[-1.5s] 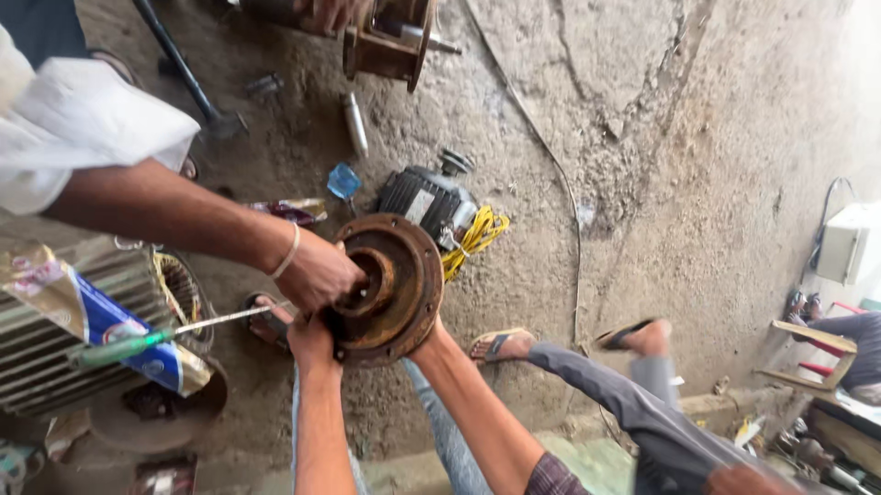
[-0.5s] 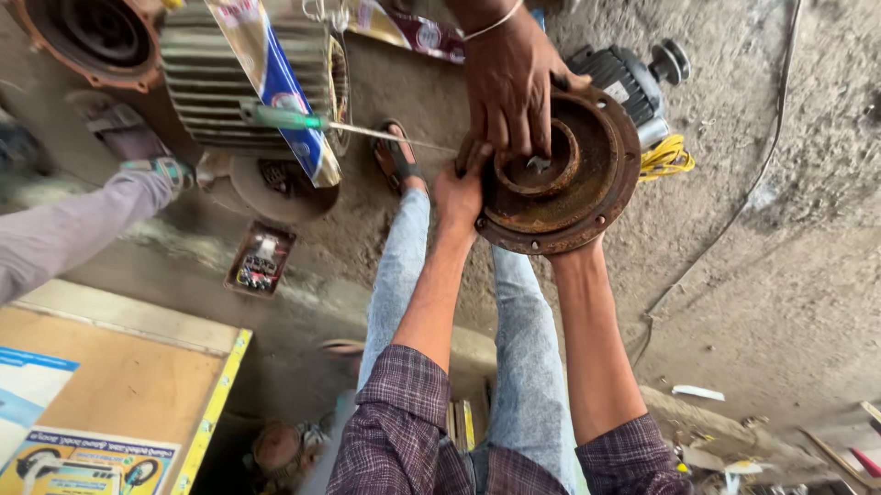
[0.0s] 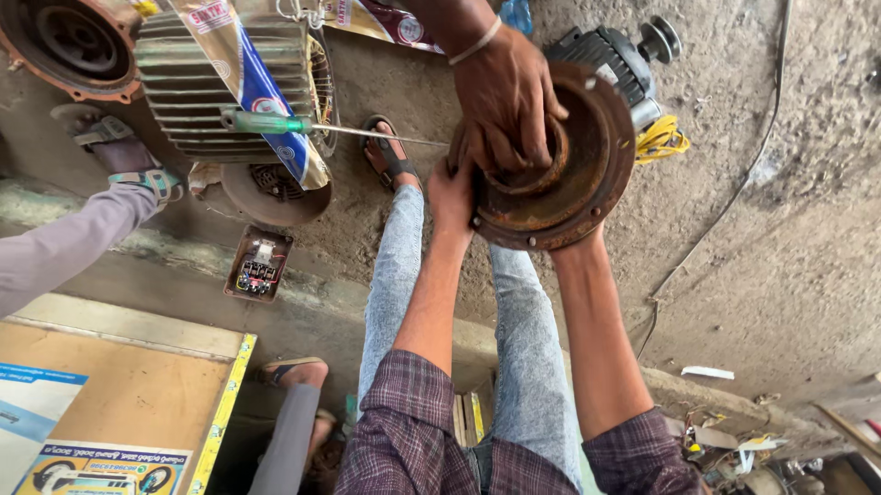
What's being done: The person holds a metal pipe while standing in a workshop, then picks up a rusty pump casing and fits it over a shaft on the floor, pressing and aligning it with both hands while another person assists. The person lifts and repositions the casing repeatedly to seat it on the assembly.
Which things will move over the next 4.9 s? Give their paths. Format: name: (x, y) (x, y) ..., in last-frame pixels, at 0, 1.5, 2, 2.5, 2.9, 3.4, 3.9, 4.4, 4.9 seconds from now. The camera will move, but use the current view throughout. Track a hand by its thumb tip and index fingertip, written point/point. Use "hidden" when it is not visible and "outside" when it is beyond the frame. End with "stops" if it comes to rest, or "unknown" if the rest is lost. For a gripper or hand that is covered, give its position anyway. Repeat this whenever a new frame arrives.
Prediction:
rusty round pump casing plate: (545, 157) outside stops
left hand: (470, 148)/(473, 151) (359, 327)/(350, 318) (414, 357)/(395, 345) (424, 387)/(415, 380) (422, 386)/(419, 375) (420, 394)/(419, 391) (519, 362)/(511, 362) (686, 354)/(664, 346) outside
right hand: (585, 155)/(562, 139) (674, 332)/(659, 323) (756, 335)/(733, 322) (794, 335)/(768, 320) (766, 383)/(744, 364) (701, 411)/(691, 395) (776, 382)/(759, 372) outside outside

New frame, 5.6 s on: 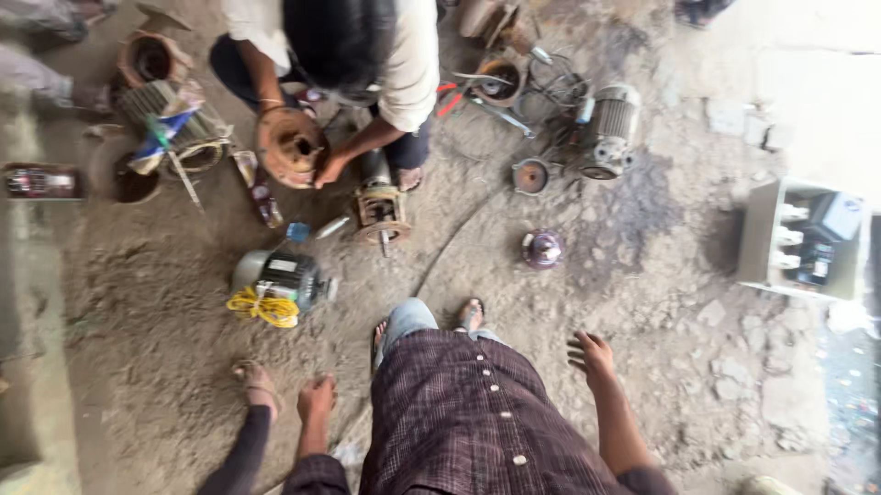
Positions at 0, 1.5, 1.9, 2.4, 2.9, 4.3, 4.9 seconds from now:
left hand: (335, 363)/(336, 374) (355, 322)/(355, 336) (350, 363)/(353, 372) (319, 311)/(325, 332) (340, 334)/(346, 340) (411, 253)/(411, 261) (412, 256)/(411, 265)
right hand: (573, 319)/(568, 321) (528, 294)/(527, 298) (514, 276)/(515, 281) (644, 96)/(648, 67) (566, 188)/(568, 187) (575, 187)/(574, 196) (580, 165)/(577, 178)

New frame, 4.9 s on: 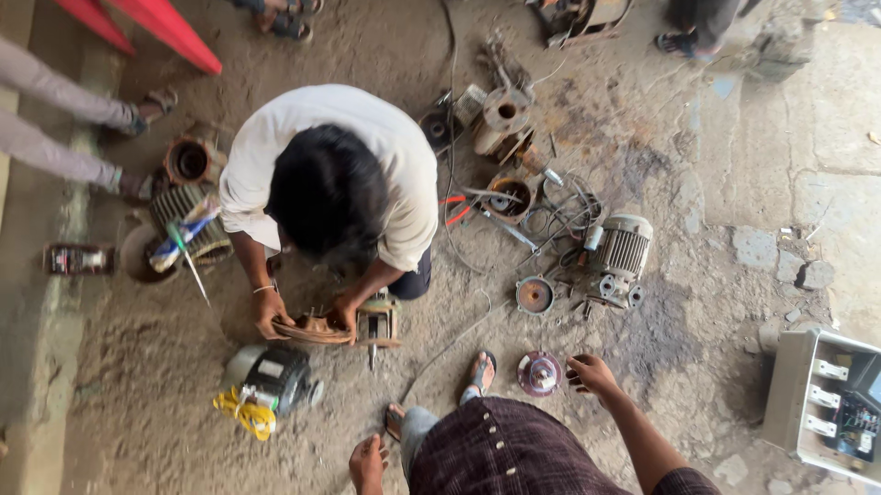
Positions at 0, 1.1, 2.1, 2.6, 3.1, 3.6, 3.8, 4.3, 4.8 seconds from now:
rusty round pump casing plate: (312, 330) (312, 330) (324, 371) (327, 383) (347, 393) (345, 398) (334, 396) (326, 384) (327, 365)
left hand: (378, 421)/(378, 426) (354, 422)/(360, 427) (371, 418)/(374, 422) (395, 428)/(400, 430) (420, 431)/(423, 439) (403, 429)/(410, 437) (403, 431)/(411, 448) (386, 413)/(392, 431) (386, 392)/(391, 412)
right hand: (560, 350)/(560, 355) (503, 375)/(506, 376) (406, 394)/(411, 399) (428, 399)/(433, 400) (447, 398)/(451, 401) (448, 399)/(455, 404) (425, 390)/(434, 384) (399, 394)/(400, 399) (404, 381)/(398, 384)

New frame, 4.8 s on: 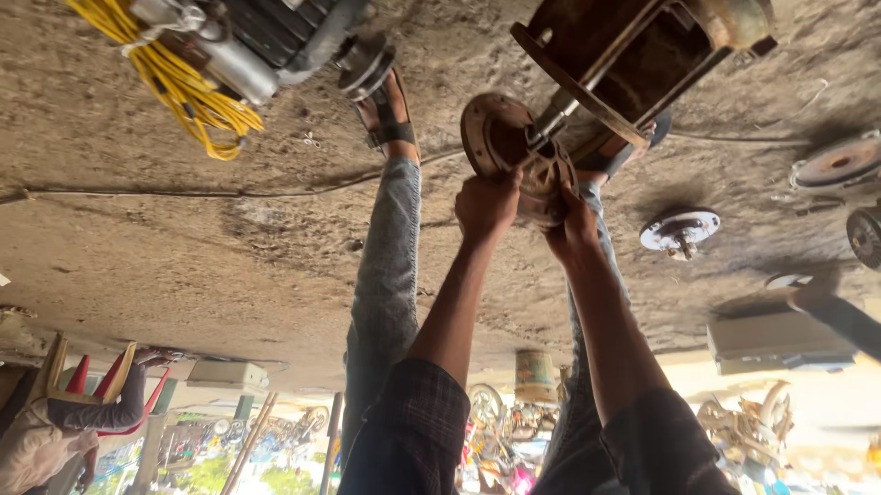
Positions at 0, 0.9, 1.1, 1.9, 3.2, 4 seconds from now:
rusty round pump casing plate: (519, 158) (553, 113) (556, 122) (556, 122) (563, 134) (559, 133)
left hand: (519, 167)/(498, 190) (565, 125)/(559, 139) (512, 108)/(509, 115) (489, 56)/(487, 59) (513, 43)/(509, 54) (511, 43)/(509, 60)
right hand: (564, 172)/(546, 164) (616, 148)/(591, 134) (633, 155)/(591, 145) (646, 151)/(602, 122) (625, 119)/(583, 115) (627, 94)/(580, 118)

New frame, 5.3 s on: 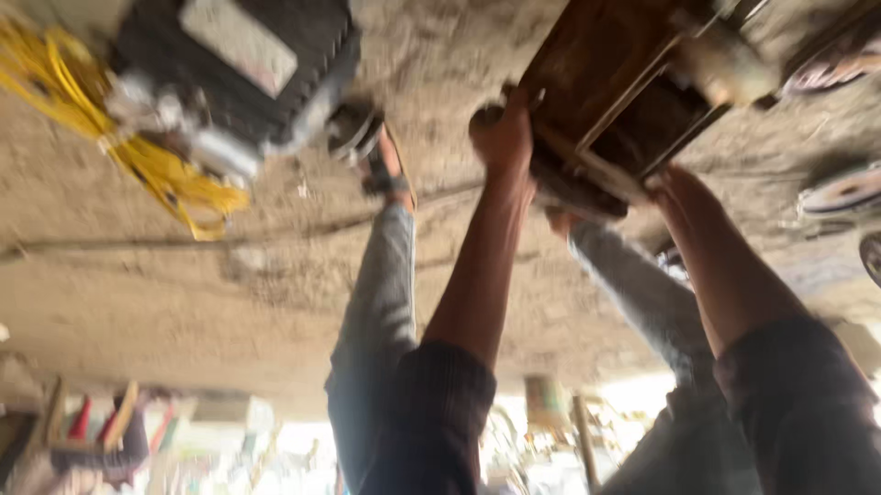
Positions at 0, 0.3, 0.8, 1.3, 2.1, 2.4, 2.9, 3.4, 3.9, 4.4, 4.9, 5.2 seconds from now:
rusty round pump casing plate: (553, 179) (569, 180) (575, 184) (582, 178) (552, 160) (571, 171) (552, 154) (537, 169) (488, 193) (478, 199) (466, 195) (492, 195)
left hand: (519, 91)/(517, 110) (525, 90)/(491, 85) (527, 90)/(515, 75) (528, 85)/(508, 68) (521, 114)/(519, 119) (566, 155)/(560, 163) (569, 187)/(556, 183) (558, 209)/(534, 209) (484, 224)/(477, 221) (455, 220)/(460, 224) (456, 207)/(450, 211) (503, 209)/(489, 203)
right hand: (628, 104)/(591, 124) (623, 106)/(588, 122) (613, 112)/(582, 125) (629, 119)/(601, 129) (636, 180)/(615, 166) (621, 174)/(588, 163) (611, 181)/(595, 183) (587, 204)/(572, 205) (537, 212)/(528, 223) (513, 255)/(518, 243) (531, 264)/(529, 256) (524, 300)/(523, 294)

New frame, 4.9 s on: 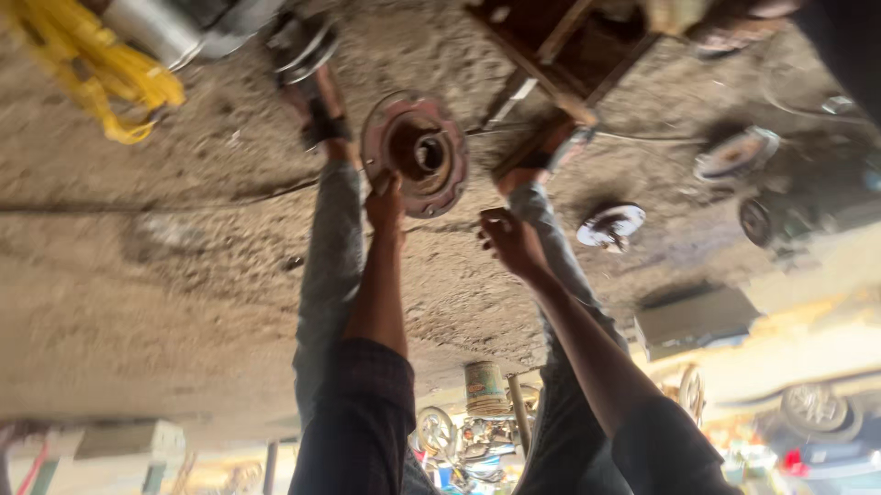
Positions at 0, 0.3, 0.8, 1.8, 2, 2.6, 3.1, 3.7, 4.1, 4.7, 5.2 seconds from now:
rusty round pump casing plate: (414, 154) (444, 143) (445, 275) (525, 335) (520, 317) (508, 307) (507, 315) (560, 329) (556, 293) (458, 241) (432, 218)
left hand: (404, 164)/(397, 172) (456, 155)/(440, 154) (446, 331)/(427, 302) (443, 354)/(441, 325) (441, 303)/(454, 296) (449, 290)/(432, 291) (449, 294)/(443, 296) (415, 317)/(490, 306) (495, 301)/(506, 288) (444, 250)/(440, 245) (482, 221)/(399, 192)
right hand: (483, 215)/(480, 211) (478, 248)/(476, 246) (543, 227)/(525, 217) (606, 346)/(585, 324) (592, 336)/(583, 306) (585, 322)/(571, 304) (582, 335)/(568, 313) (650, 365)/(624, 330) (633, 323)/(611, 292) (517, 234)/(504, 231) (576, 228)/(573, 214)

